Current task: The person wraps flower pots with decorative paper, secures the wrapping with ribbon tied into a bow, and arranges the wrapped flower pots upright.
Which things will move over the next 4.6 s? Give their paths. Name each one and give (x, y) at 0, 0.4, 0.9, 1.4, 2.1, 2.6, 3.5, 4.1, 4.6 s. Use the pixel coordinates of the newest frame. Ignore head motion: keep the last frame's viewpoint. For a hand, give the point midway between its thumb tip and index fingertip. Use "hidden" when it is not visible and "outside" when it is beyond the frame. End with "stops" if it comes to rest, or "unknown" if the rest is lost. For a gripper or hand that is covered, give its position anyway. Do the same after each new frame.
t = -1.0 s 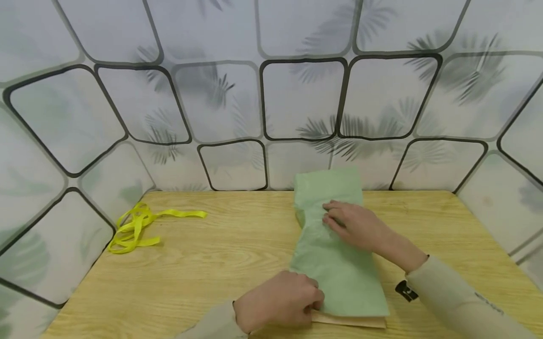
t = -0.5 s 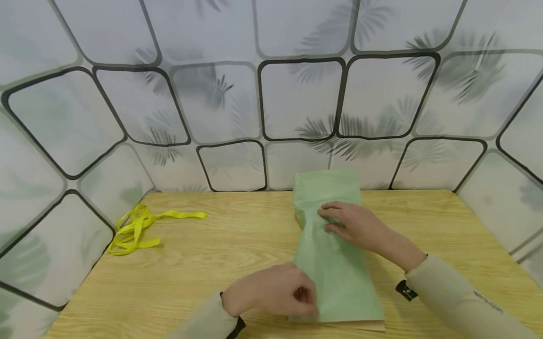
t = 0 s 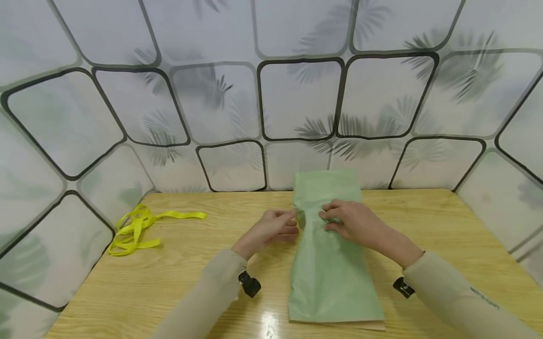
flower pot wrapped in green paper: (332, 243) (332, 243) (334, 242) (328, 239) (325, 233) (321, 230) stops
left hand: (295, 212) (309, 211) (307, 216) (301, 220) (299, 229) (300, 235) (269, 223) (275, 219) (270, 221)
right hand: (322, 223) (322, 225) (327, 226) (326, 223) (328, 223) (328, 224) (301, 228) (295, 233) (292, 233)

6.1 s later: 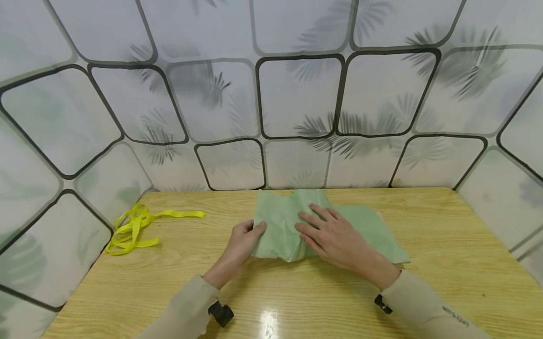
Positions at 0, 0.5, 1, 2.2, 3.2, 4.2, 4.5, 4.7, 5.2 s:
flower pot wrapped in green paper: (318, 229) (321, 229) (326, 229) (330, 229) (331, 230) (329, 229) (329, 230) (324, 233) (311, 238)
left hand: (266, 225) (277, 217) (290, 213) (310, 211) (321, 222) (312, 230) (311, 231) (304, 235) (295, 247)
right hand: (297, 232) (295, 234) (301, 227) (314, 229) (318, 223) (319, 231) (319, 231) (313, 234) (299, 242)

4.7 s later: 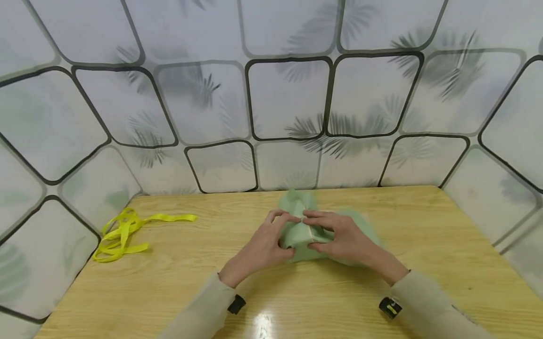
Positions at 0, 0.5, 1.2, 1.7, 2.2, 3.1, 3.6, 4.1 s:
flower pot wrapped in green paper: (316, 233) (303, 238) (305, 239) (306, 240) (309, 241) (311, 235) stops
left hand: (296, 236) (288, 248) (287, 247) (287, 247) (286, 246) (292, 246) stops
right hand: (305, 234) (291, 243) (280, 187) (290, 187) (351, 236) (347, 214) (345, 204) (326, 224)

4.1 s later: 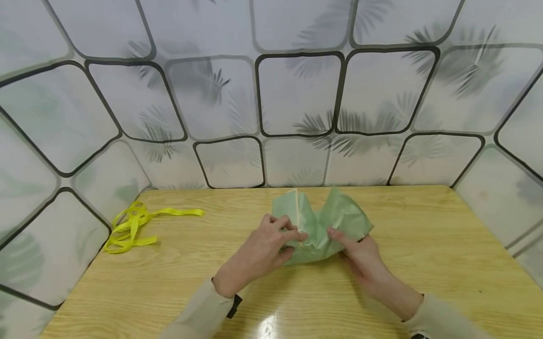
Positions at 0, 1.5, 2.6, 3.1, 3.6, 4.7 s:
flower pot wrapped in green paper: (317, 231) (294, 226) stops
left hand: (300, 243) (296, 238) (277, 213) (284, 215) (282, 219) (281, 219)
right hand: (334, 223) (306, 227) (299, 240) (300, 241) (294, 240) (292, 242)

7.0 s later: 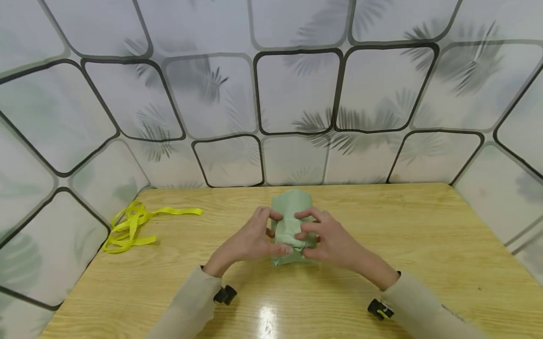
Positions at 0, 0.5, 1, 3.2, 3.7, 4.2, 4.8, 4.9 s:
flower pot wrapped in green paper: (294, 227) (293, 227) (291, 228) (292, 238) stops
yellow ribbon: (136, 225) (136, 225) (136, 225) hidden hidden (136, 184) (196, 210) (198, 211)
right hand: (303, 247) (301, 251) (292, 242) (294, 255) stops

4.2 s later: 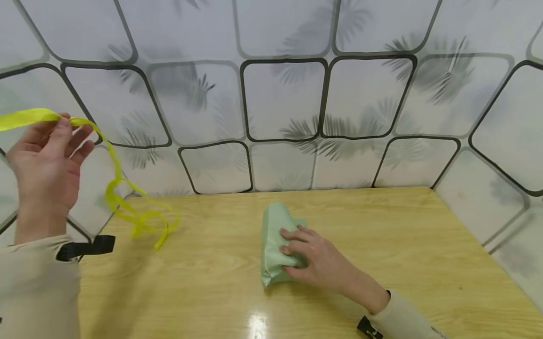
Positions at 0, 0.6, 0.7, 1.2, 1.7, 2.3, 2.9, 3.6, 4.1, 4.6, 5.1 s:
yellow ribbon: (119, 192) (182, 217) (184, 219) (194, 216) (163, 211) (173, 209) (153, 216) (177, 239) (190, 252) (190, 252) (186, 241)
left hand: (75, 121) (197, 185) (194, 196) (169, 213) (149, 169) (143, 149) (117, 143) unknown

